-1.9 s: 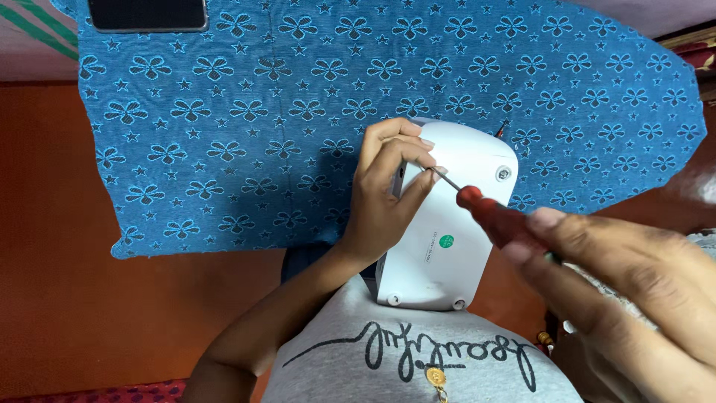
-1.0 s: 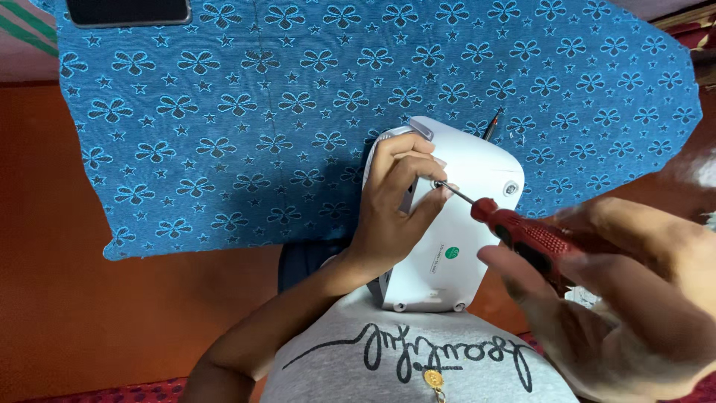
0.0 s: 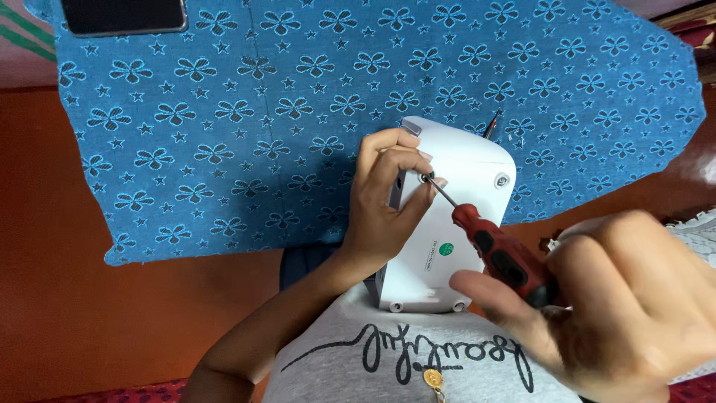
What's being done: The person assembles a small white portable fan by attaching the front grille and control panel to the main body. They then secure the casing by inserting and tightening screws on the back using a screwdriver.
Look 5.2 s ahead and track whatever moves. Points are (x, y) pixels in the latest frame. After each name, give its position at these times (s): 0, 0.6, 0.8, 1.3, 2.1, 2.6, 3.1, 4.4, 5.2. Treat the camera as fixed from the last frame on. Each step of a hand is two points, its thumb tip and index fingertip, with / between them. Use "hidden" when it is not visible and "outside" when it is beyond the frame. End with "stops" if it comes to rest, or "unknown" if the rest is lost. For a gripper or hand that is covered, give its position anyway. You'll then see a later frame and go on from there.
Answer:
white portable fan: (443, 218) (438, 216) (438, 216) (444, 219) (453, 222) (451, 221) (449, 218) (468, 227) (435, 227)
large screwdriver with red and black handle: (487, 237) (487, 224) (484, 227) (505, 217) (586, 243) (592, 237) (603, 232) (605, 247) (573, 246)
left hand: (435, 183)/(426, 173) (430, 177)/(412, 149) (429, 178)/(413, 151) (431, 177)/(419, 148) (445, 194)/(450, 161) (443, 196)/(446, 162) (442, 193)/(442, 160) (491, 219)/(502, 173) (484, 191)/(487, 187)
right hand: (481, 274)/(557, 268) (531, 284)/(517, 241) (516, 271)/(516, 242) (526, 261)/(545, 224) (622, 294)/(661, 271) (623, 285)/(669, 262) (628, 277)/(665, 263) (604, 290)/(640, 261) (554, 264)/(643, 284)

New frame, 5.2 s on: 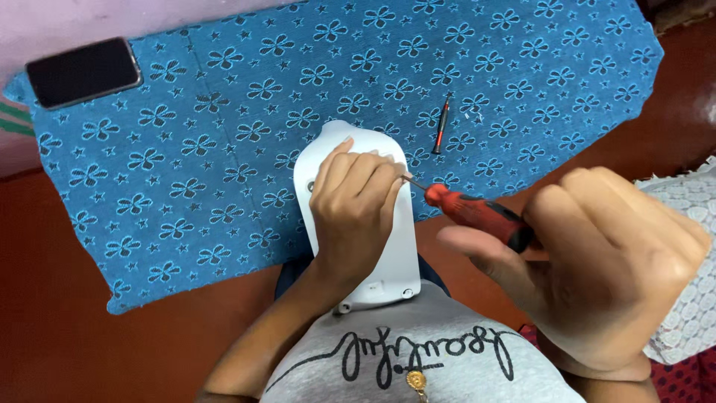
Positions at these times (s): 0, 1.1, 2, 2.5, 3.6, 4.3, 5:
white portable fan: (360, 221) (365, 217) (366, 214) (367, 212) (371, 206) (373, 208) (376, 211)
large screwdriver with red and black handle: (467, 209) (468, 197) (476, 184) (465, 216) (488, 192) (474, 202) (488, 181)
left hand: (401, 175)/(400, 170) (405, 171)/(399, 156) (413, 177)/(396, 155) (413, 174)/(399, 155) (418, 167)/(406, 138) (416, 167)/(407, 145) (422, 168)/(413, 149)
right hand: (455, 231)/(541, 232) (477, 249)/(522, 193) (470, 205)/(533, 179) (484, 239)/(517, 206) (500, 228)/(552, 207) (522, 267)/(503, 216) (518, 221)/(559, 167)

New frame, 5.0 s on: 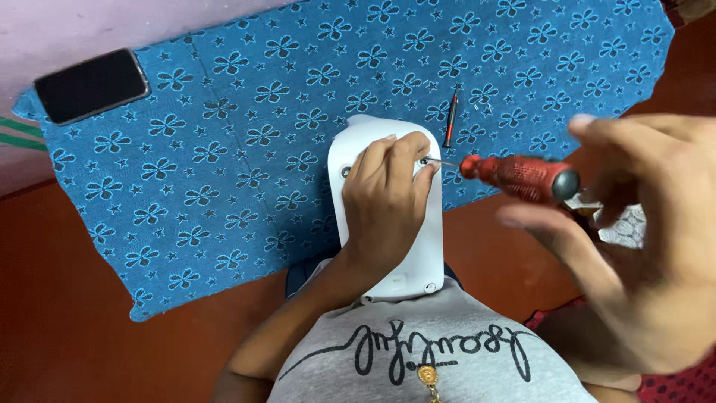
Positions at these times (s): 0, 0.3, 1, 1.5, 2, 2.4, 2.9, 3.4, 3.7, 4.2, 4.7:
white portable fan: (388, 209) (387, 210) (388, 211) (393, 214) (348, 223) (334, 189) (339, 151) (338, 156) (347, 157) (347, 158) (346, 173)
large screwdriver with red and black handle: (503, 174) (476, 212) (499, 175) (641, 177) (476, 217) (446, 226) (430, 188) (524, 195) (531, 248) (482, 258) (469, 273)
left hand: (433, 164)/(423, 145) (426, 163)/(422, 141) (433, 164)/(424, 144) (435, 164)/(423, 137) (335, 212)/(240, 187) (315, 207)/(300, 178) (309, 172)/(294, 138) (308, 172)/(282, 134) (319, 172)/(286, 131) (321, 174)/(287, 133) (340, 184)/(373, 149)
right hand: (536, 213)/(579, 156) (544, 277)/(498, 211) (522, 165)/(576, 211) (634, 171)/(646, 194) (474, 175)/(458, 176) (410, 194)/(392, 192) (416, 182)/(401, 150) (520, 206)/(544, 168) (529, 261)/(559, 223) (494, 279)/(519, 235) (477, 297)/(501, 250)

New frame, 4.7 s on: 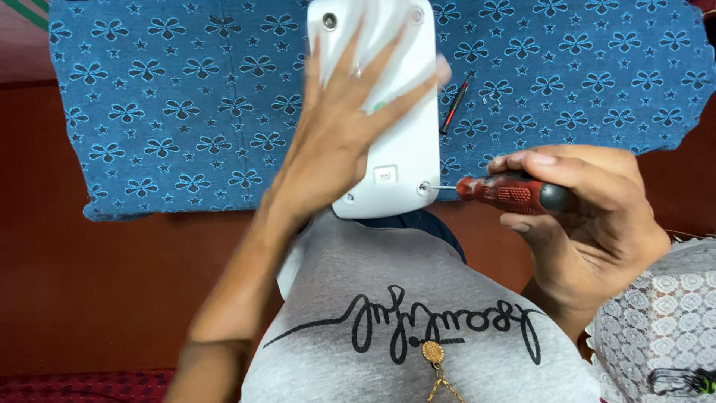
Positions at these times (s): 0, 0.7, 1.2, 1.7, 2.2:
white portable fan: (376, 106) (394, 100) stops
large screwdriver with red and black handle: (499, 191) (536, 188) (543, 174) (536, 185) (523, 203)
left hand: (366, 118)/(410, 85) (422, 133)/(461, 135) (444, 123)/(455, 119) (440, 134)/(451, 133) (461, 139)/(458, 131)
right hand: (505, 213)/(539, 172) (528, 200)/(575, 166) (528, 173)/(597, 179) (544, 206)/(574, 154) (497, 223)/(545, 215)

